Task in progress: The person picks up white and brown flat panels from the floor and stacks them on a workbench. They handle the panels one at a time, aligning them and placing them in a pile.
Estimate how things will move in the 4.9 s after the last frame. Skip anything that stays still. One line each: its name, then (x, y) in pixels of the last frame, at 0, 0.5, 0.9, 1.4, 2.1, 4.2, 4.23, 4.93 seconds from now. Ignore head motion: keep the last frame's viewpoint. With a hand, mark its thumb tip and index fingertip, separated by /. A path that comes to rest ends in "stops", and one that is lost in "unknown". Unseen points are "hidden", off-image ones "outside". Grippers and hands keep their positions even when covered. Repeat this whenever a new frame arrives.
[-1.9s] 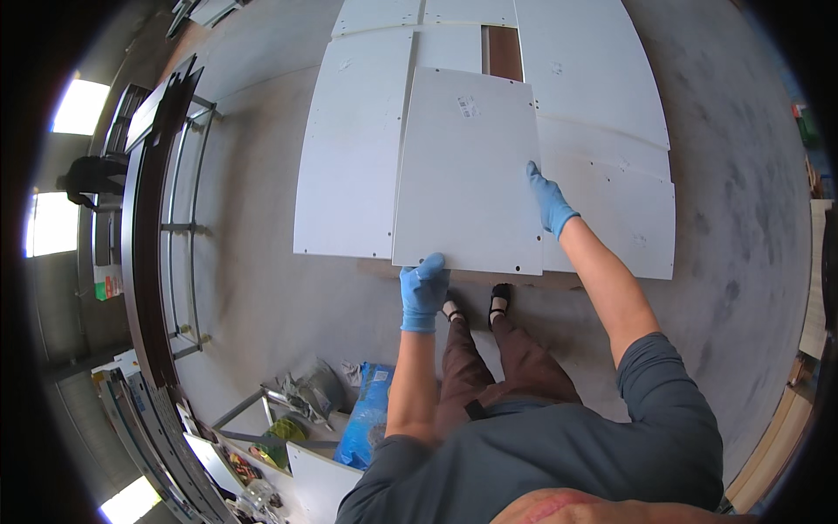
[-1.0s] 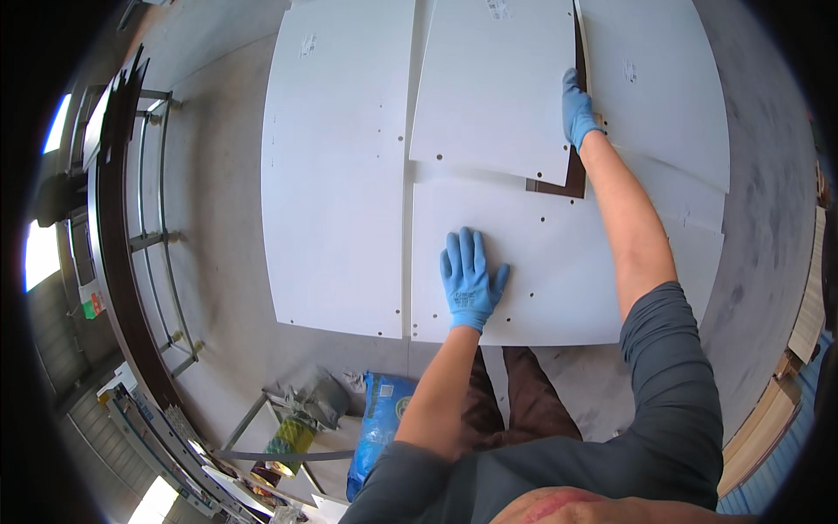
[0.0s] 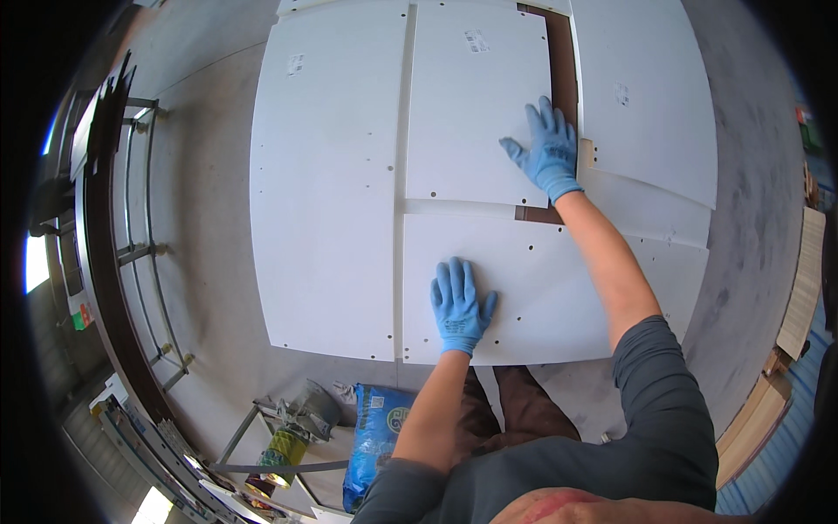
white rectangular panel: (478, 102) (474, 99) (472, 93) (470, 89) (469, 96) (468, 129) stops
right hand: (507, 136)/(531, 105) (495, 137)/(523, 106) (493, 129)/(521, 101) (491, 121)/(520, 93) (492, 124)/(518, 95) (491, 159)/(515, 130) (491, 159)/(515, 130) (420, 315)/(407, 285)

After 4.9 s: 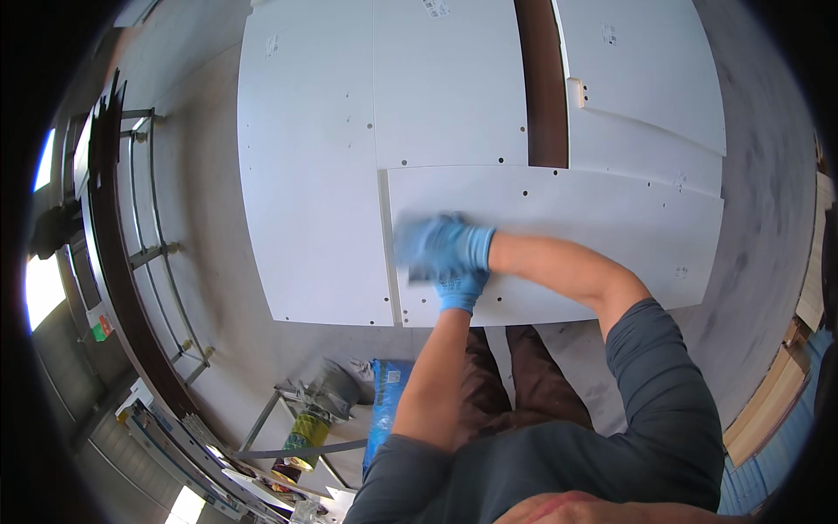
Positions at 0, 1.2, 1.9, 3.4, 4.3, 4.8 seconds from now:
white square panel with corner holes: hidden hidden outside (252, 508) (256, 500) (255, 501)
left hand: (488, 252)/(456, 217) (480, 270)/(443, 243) (422, 448)/(415, 438) (267, 476)/(266, 467) (271, 481)/(276, 473) (267, 490)/(273, 485)
right hand: (412, 270)/(398, 240) (513, 389)/(505, 372) (455, 424)/(454, 405) (213, 451)/(212, 443) (240, 474)/(236, 463) (236, 477)/(234, 465)

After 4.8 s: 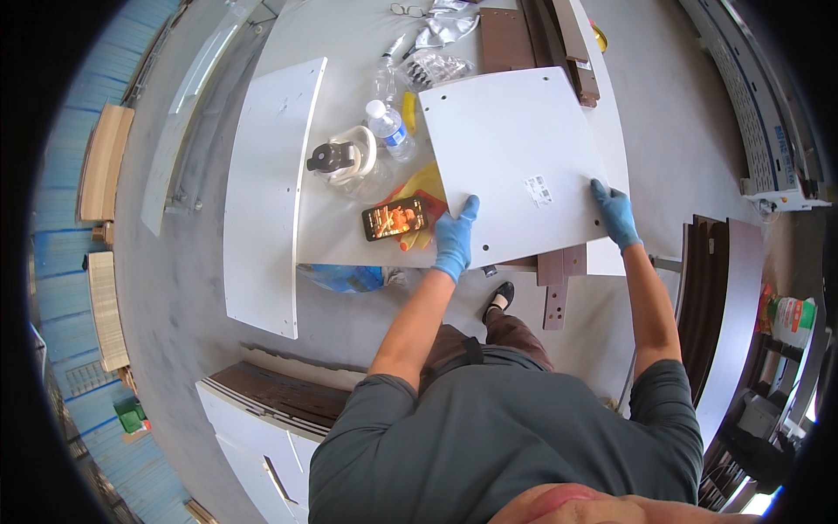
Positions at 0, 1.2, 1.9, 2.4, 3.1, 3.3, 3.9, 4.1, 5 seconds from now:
white square panel with corner holes: (515, 164) (250, 241) (259, 232) stops
narrow brown plank with label: hidden (540, 146) (540, 146) (561, 150) (564, 140) (567, 113) (589, 91) (541, 82) (302, 459)
left hand: (475, 199)/(469, 197) (242, 294)/(251, 291) (247, 274)/(259, 283) (215, 279)/(220, 288) (381, 331)/(373, 321) (385, 397)/(379, 389) (407, 424)/(403, 418) (396, 415)/(389, 405) (283, 474)/(279, 458)
right hand: (594, 182)/(597, 197) (284, 227)/(309, 231) (297, 233)/(312, 220) (551, 224)/(571, 216) (571, 197)/(573, 205) (580, 170)/(578, 175) (610, 179)/(610, 176) (589, 225)/(586, 206) (325, 433)/(331, 424)

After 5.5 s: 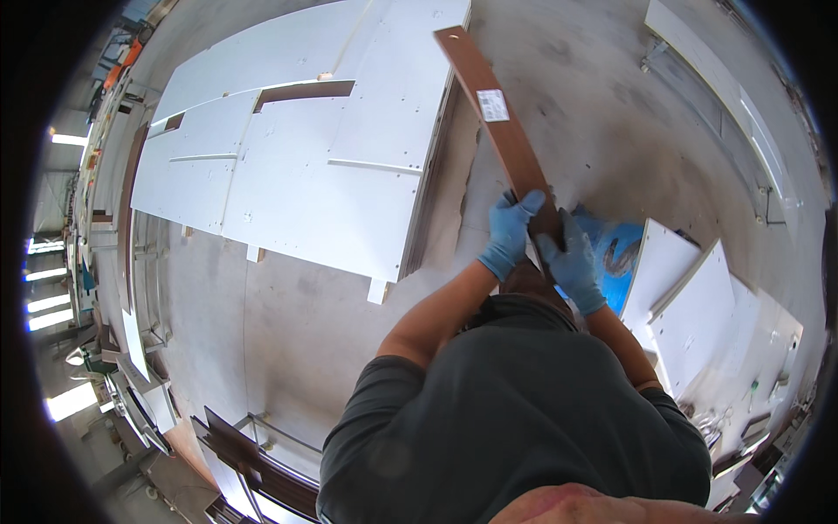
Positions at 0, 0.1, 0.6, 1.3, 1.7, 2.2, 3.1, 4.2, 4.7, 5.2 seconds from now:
narrow brown plank with label: (512, 147) (497, 111) (481, 59) (342, 55) (307, 82) (305, 87) (303, 89) (366, 97) (395, 95) (428, 157)
left hand: (536, 193)/(535, 186) (528, 154)/(526, 152) (513, 93)/(508, 96) (421, 74)/(414, 80) (461, 145)/(460, 153) (466, 131)/(466, 138) (468, 135)/(469, 140) (384, 79)/(379, 86) (417, 70)/(409, 74) (443, 121)/(436, 125)
right hand: (539, 233)/(560, 210) (534, 212)/(560, 173) (481, 80)/(494, 79) (375, 75)/(370, 54) (329, 96)/(324, 80) (353, 94)/(337, 83) (353, 98)/(339, 82) (451, 60)/(423, 52) (469, 61)/(440, 55) (487, 96)/(444, 92)

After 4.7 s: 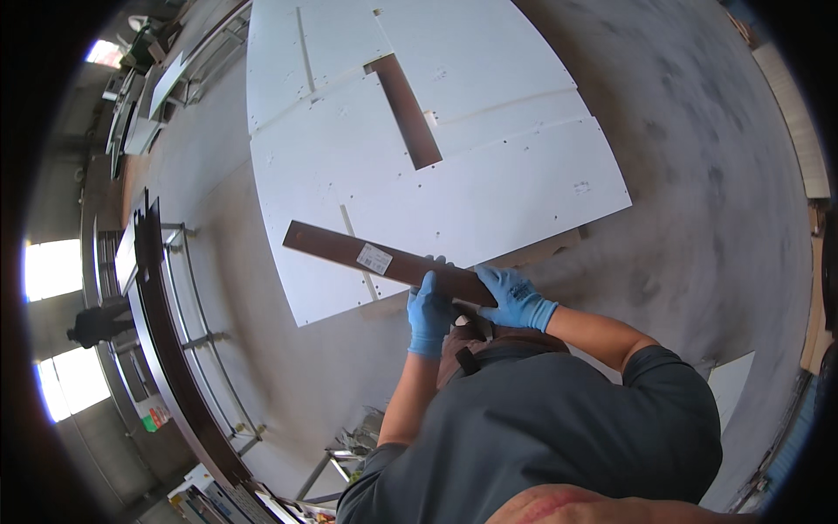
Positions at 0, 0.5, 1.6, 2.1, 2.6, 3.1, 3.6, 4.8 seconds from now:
narrow brown plank with label: (395, 266) (357, 334) outside outside outside stops
left hand: (429, 276)/(431, 259) (385, 337)/(387, 325) (513, 499)/(504, 492) (536, 514)/(532, 504) (532, 522)/(527, 515) outside outside outside
right hand: (480, 312)/(481, 270) (445, 350)/(428, 308) (451, 499)/(426, 507) (432, 506)/(414, 514) outside outside outside outside

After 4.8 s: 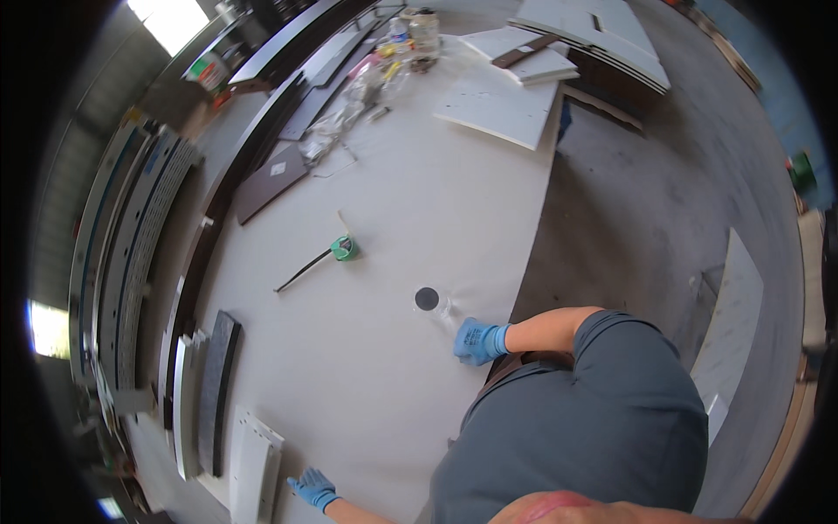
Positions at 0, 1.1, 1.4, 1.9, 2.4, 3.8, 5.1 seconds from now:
short plain white plank: (251, 472) (255, 469) (263, 492) (278, 493) (310, 480) (358, 520) (358, 520)
stacked pair of long white drilled planks: hidden (252, 490) (252, 490) (252, 490) (252, 490) (252, 490) (319, 513)
left hand: (284, 478)/(297, 471) (258, 468)/(263, 460) (270, 488)/(270, 484) (320, 487)/(322, 479) (320, 480)/(325, 467) outside outside
right hand: (465, 358)/(470, 353) (445, 406)/(443, 398) (387, 436)/(379, 432) (315, 469)/(323, 454) (354, 449)/(373, 445) (313, 454)/(313, 444) (322, 430)/(338, 427)

